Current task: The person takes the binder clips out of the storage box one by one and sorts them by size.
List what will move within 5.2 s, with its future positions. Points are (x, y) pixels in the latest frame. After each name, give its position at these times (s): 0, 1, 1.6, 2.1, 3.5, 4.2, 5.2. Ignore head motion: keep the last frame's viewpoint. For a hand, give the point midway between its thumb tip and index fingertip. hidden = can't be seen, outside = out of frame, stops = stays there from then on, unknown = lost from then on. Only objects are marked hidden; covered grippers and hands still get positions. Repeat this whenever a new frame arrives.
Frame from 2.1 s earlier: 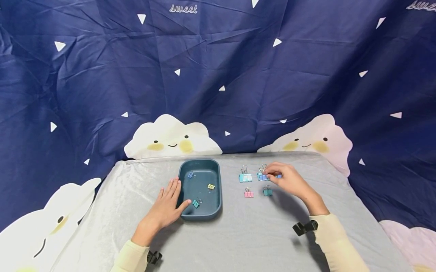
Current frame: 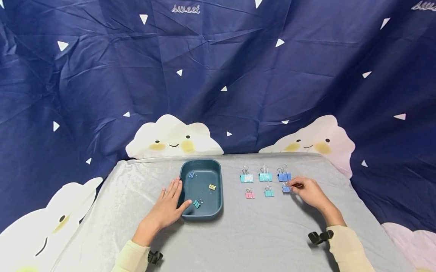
right hand: (294, 186) (296, 190) (296, 189) (298, 183) (252, 170) (220, 170) (199, 171)

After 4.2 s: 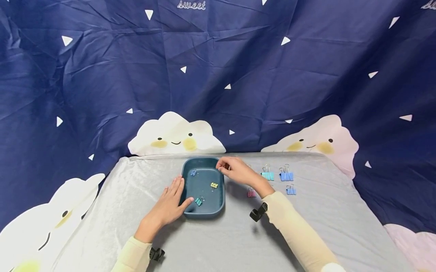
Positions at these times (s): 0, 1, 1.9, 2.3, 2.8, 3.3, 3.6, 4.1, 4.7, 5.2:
small blue binder clip: (193, 172) (193, 172) (198, 180) (203, 183) (204, 182) (205, 180) (204, 180) (204, 177) (215, 174) (225, 173)
right hand: (223, 169) (201, 169) (202, 180) (207, 182) (209, 181) (209, 179) (208, 178) (208, 176) (220, 172) (230, 172)

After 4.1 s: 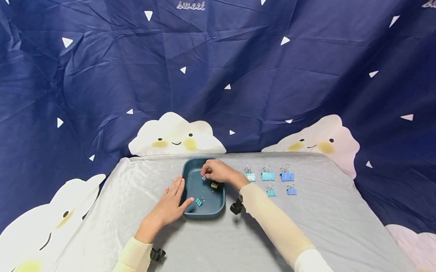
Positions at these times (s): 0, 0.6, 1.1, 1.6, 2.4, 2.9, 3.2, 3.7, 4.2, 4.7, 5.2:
small blue binder clip: (204, 178) (215, 174) (225, 174) (236, 176) (250, 187) (254, 197) (253, 204) (253, 208) stops
right hand: (209, 176) (220, 172) (230, 172) (239, 175) (255, 186) (260, 196) (259, 203) (259, 208) (259, 205) (253, 192) (228, 182)

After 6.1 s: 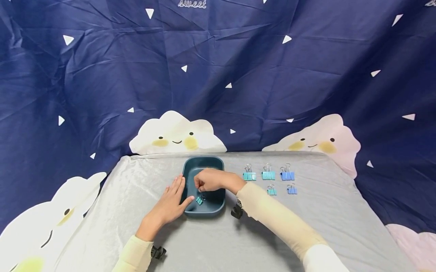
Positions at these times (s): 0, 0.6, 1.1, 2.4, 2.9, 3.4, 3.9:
small teal binder clip: (200, 200) (200, 200) (199, 199) (203, 191) (211, 190) (225, 186) (244, 182)
right hand: (205, 190) (205, 202) (205, 200) (208, 190) (216, 187) (231, 184) (248, 181)

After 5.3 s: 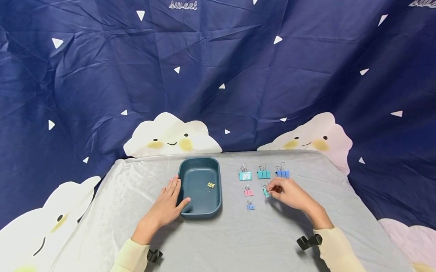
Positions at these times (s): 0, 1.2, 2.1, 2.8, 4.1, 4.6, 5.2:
small teal binder clip: (267, 194) (270, 206) stops
right hand: (274, 192) (276, 205) (277, 196) (258, 185) (218, 170) (211, 176) (212, 180)

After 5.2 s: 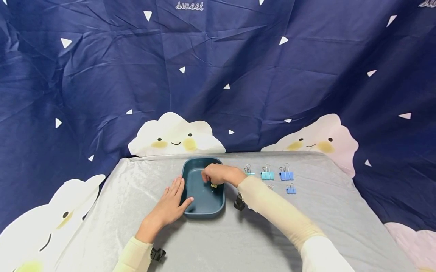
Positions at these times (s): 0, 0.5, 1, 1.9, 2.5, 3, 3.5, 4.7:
small yellow binder clip: (214, 186) (212, 187) (211, 187) (209, 187) (214, 180) (224, 175) (240, 175) (273, 186)
right hand: (215, 181) (216, 188) (216, 187) (213, 185) (219, 177) (229, 173) (245, 173) (279, 184)

